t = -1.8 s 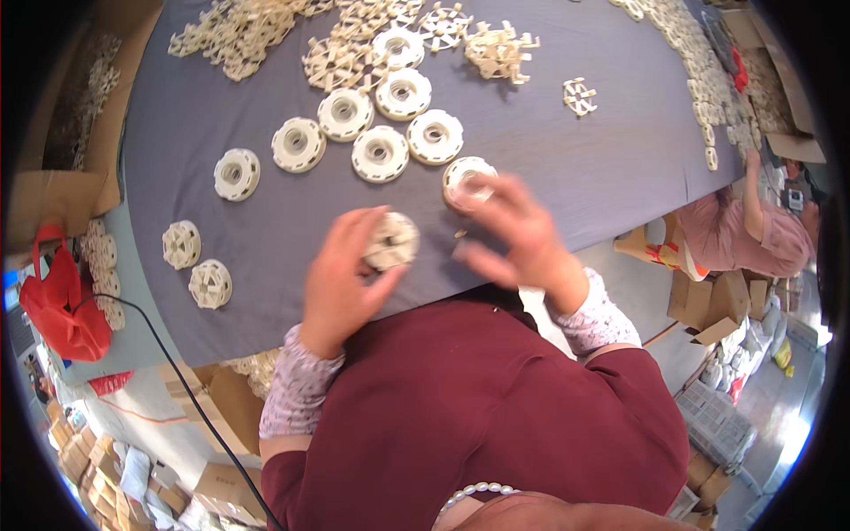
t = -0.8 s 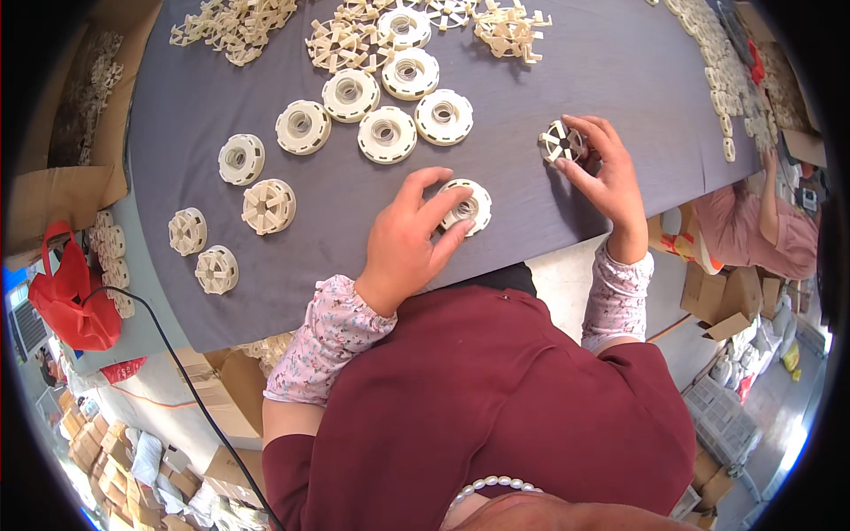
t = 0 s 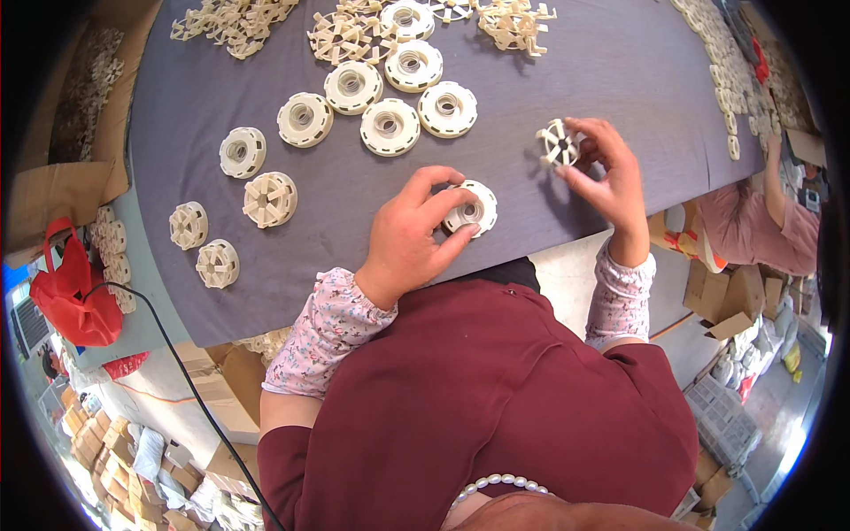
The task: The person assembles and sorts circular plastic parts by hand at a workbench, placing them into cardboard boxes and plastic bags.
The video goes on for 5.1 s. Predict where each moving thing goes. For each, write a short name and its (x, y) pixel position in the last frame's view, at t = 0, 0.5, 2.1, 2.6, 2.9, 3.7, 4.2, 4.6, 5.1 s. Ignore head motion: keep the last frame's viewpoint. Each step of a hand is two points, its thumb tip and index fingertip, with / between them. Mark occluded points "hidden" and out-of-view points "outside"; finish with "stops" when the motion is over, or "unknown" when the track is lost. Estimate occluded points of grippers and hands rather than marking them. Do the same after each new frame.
white slotted plastic disc: (469, 210) (467, 211) (254, 208) stops
white slotted plastic disc: (390, 126) (390, 126) (390, 153) (395, 172) (397, 172) (417, 193) (420, 209) stops
cream spoked plastic clip: (559, 143) (477, 207) (253, 205) stops
tangled bunch of spoked clips: (515, 24) (515, 24) (517, 52) (553, 42) (547, 73) hidden hidden hidden hidden
cream spoked plastic clip: hidden hidden hidden hidden (488, 47) (481, 43) (487, 191) (471, 192) (420, 207)
left hand: (466, 229)/(472, 201) (462, 234)/(461, 183) (407, 175)/(373, 123) (409, 195)/(384, 144) (410, 193)/(387, 143) (422, 220)/(406, 154) (421, 231)/(418, 193) (418, 231)/(409, 189) (411, 232)/(406, 179)
right hand: (561, 171)/(566, 125) (493, 241)/(482, 185) (506, 56)/(522, 27) (564, 59)/(559, 13) (568, 87)/(564, 42) (491, 59)/(490, 22) (505, 218)/(490, 164) (490, 218)/(470, 163) (440, 240)/(418, 188)

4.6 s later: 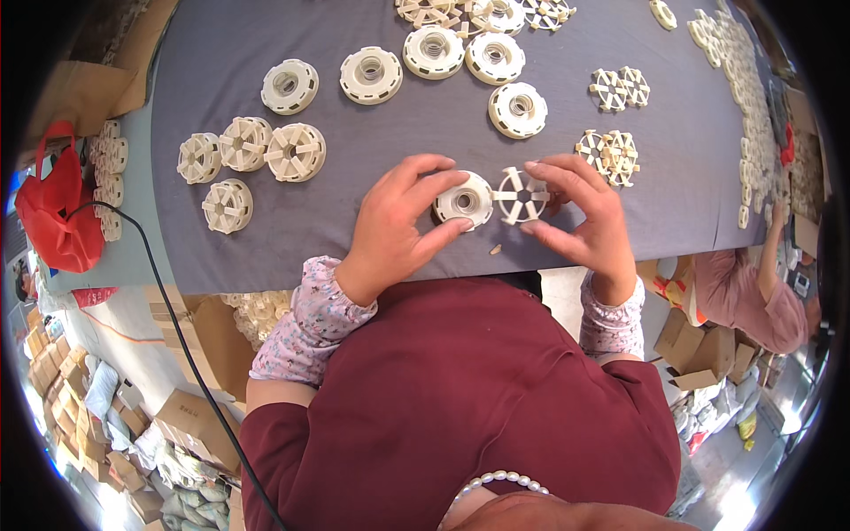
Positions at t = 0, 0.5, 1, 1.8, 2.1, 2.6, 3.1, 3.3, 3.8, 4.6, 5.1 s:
white slotted plastic disc: (462, 200) (464, 197) (351, 150) (211, 113) stops
white slotted plastic disc: (517, 110) (517, 110) (517, 110) (497, 182) (491, 192) (484, 196) (484, 196) (482, 197) (481, 197) (412, 166) (256, 121)
cream spoked plastic clip: (521, 195) (466, 196) (353, 147) (209, 111) stops
cream spoked plastic clip: (608, 90) (608, 90) (608, 90) (603, 91) (552, 148) (531, 163) (527, 160) (520, 158) (516, 189) (412, 163) (255, 119)
left hand: (456, 219)/(461, 175) (448, 218)/(459, 164) (384, 180)/(364, 122) (488, 211)/(496, 145) (487, 223)/(488, 159) (485, 215)/(487, 165) (480, 214)/(485, 182) (470, 203)/(472, 170) (452, 195)/(458, 170) (413, 192)/(401, 137) (351, 67)/(327, 34)
right hand: (529, 224)/(528, 168) (475, 234)/(470, 177) (592, 164)/(603, 130) (601, 110)/(610, 75) (547, 180)/(554, 123) (543, 193)/(537, 142) (543, 193)/(543, 136) (532, 184)/(531, 128) (519, 217)/(521, 159) (528, 167)/(522, 132) (756, 275)/(708, 279)

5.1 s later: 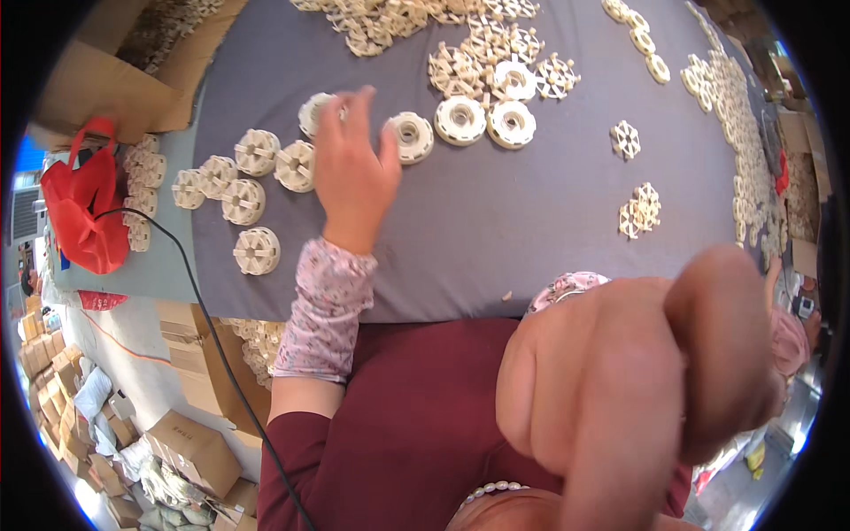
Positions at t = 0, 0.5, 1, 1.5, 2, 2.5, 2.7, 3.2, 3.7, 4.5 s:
white slotted plastic disc: (319, 117) (339, 113) (471, 232) (481, 241) (478, 241) (474, 240) (474, 244) stops
tangled bunch of spoked clips: (471, 64) (471, 64) (456, 70) (602, 164) (596, 146) stops
cream spoked plastic clip: hidden hidden hidden hidden (601, 208) (562, 230) (560, 229) (560, 234) (555, 232) (488, 248)
left hand: (391, 127)/(372, 94) (355, 122)/(348, 87) (477, 251)/(488, 204) (485, 265)/(498, 214) (475, 268)/(476, 214) (468, 254)/(473, 231) (472, 249)/(473, 237) (481, 272)/(480, 221) (476, 263)/(482, 229) (467, 261)/(469, 219)
right hand: (691, 277)/(650, 280) (517, 85)/(494, 60) (437, 88)/(422, 62) (597, 173)/(607, 136) (587, 209)/(618, 177) (547, 241)/(565, 201) (546, 242)/(561, 207) (551, 256)/(569, 211) (551, 256)/(564, 211) (501, 272)/(500, 219)

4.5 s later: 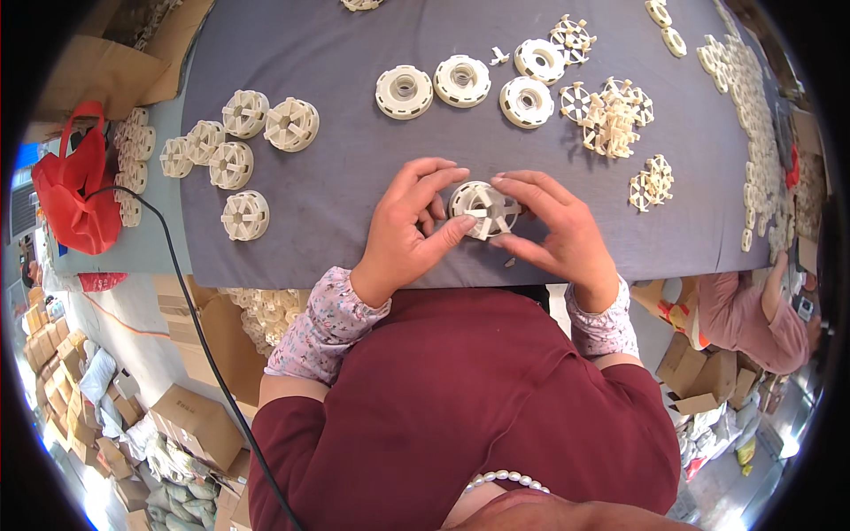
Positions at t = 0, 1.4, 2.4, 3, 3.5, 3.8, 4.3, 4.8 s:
white slotted plastic disc: (474, 210) (315, 148) stops
white slotted plastic disc: (404, 92) (444, 164) (480, 201) (479, 204) (475, 202) (478, 204) (474, 208) (363, 95)
cream spoked plastic clip: (489, 211) (313, 146) stops
cream spoked plastic clip: hidden (589, 193) (534, 185) (526, 178) (494, 202) (481, 202) (474, 207) (362, 93)
left hand: (465, 225)/(469, 180) (451, 184)/(442, 125) (475, 220)/(479, 186) (478, 222)/(487, 191) (472, 225)/(463, 170) (473, 225)/(472, 177) (468, 230)/(470, 174) (422, 140)/(397, 80)
right hand: (502, 237)/(502, 180) (597, 181)/(605, 169) (538, 211)/(538, 158) (534, 207)/(539, 155) (514, 229)/(505, 169) (506, 231)/(480, 178) (480, 262)/(477, 189) (573, 201)/(601, 159)

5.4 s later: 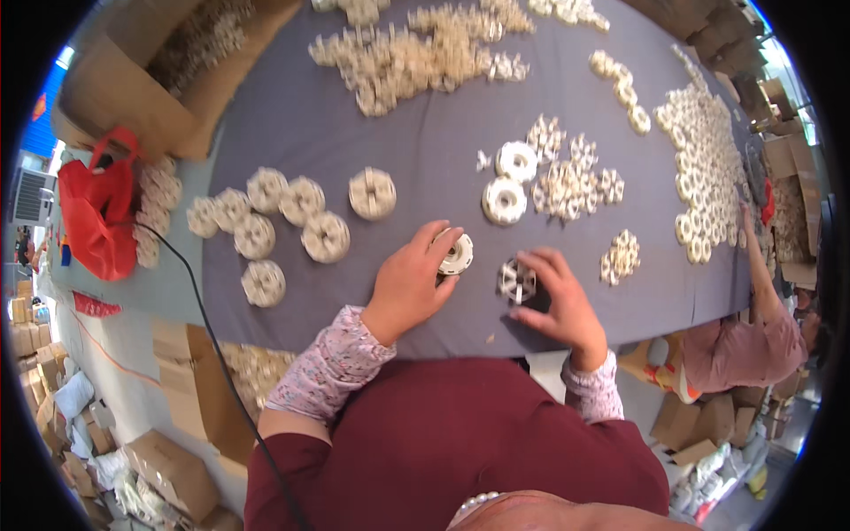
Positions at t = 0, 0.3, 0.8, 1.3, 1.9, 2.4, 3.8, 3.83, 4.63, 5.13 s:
white slotted plastic disc: (452, 251) (455, 273) (452, 280) (452, 281) (448, 284) (451, 275) (459, 197) (466, 194) (395, 217) (321, 170)
cream spoked plastic clip: (517, 280) (513, 277) (504, 277) (455, 279) (447, 282) (457, 277) (461, 192) (468, 190) (394, 216) (322, 169)
left hand: (451, 276)/(453, 230) (457, 298)/(457, 251) (448, 295)/(454, 267) (441, 289)/(442, 253) (435, 299)/(451, 256) (444, 273)/(456, 237) (452, 203)/(456, 161) (455, 201)/(458, 159) (419, 224)/(410, 189) (372, 185)/(361, 155)
right hand: (518, 311)/(521, 256) (527, 299)/(520, 255) (514, 301)/(510, 260) (471, 303)/(464, 259) (448, 311)/(457, 265) (449, 300)/(460, 262) (453, 232)/(473, 176) (455, 230)/(476, 174) (438, 249)/(447, 181) (427, 252)/(421, 218)

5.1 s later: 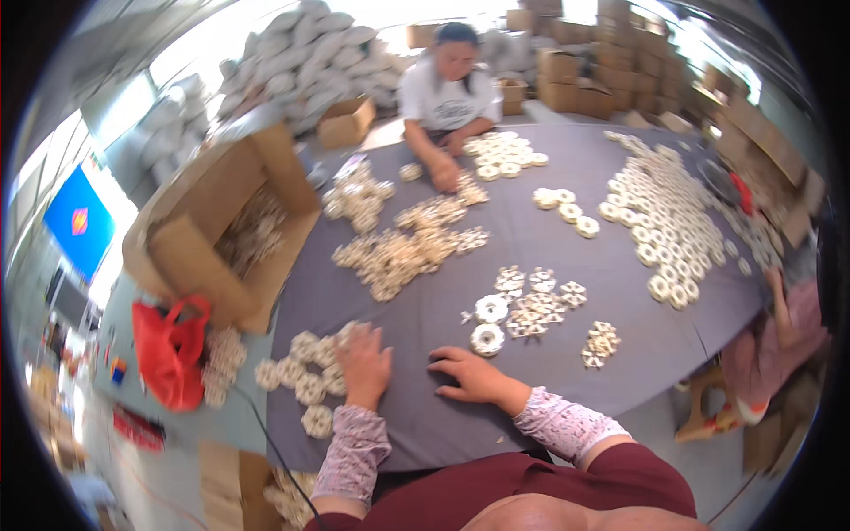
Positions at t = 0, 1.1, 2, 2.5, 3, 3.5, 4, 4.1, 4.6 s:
left hand: (394, 351)/(383, 330) (480, 365)/(481, 357) (452, 350)/(453, 345) (459, 350)/(457, 344) (457, 353)/(459, 349) stops
right hand: (442, 391)/(433, 368) (441, 385)/(432, 376) (471, 338)/(467, 330) (469, 309)/(464, 296) (577, 272)/(550, 182) (533, 306)/(573, 177) (518, 278)/(536, 179) (528, 264)/(525, 199) (647, 337)/(595, 390)

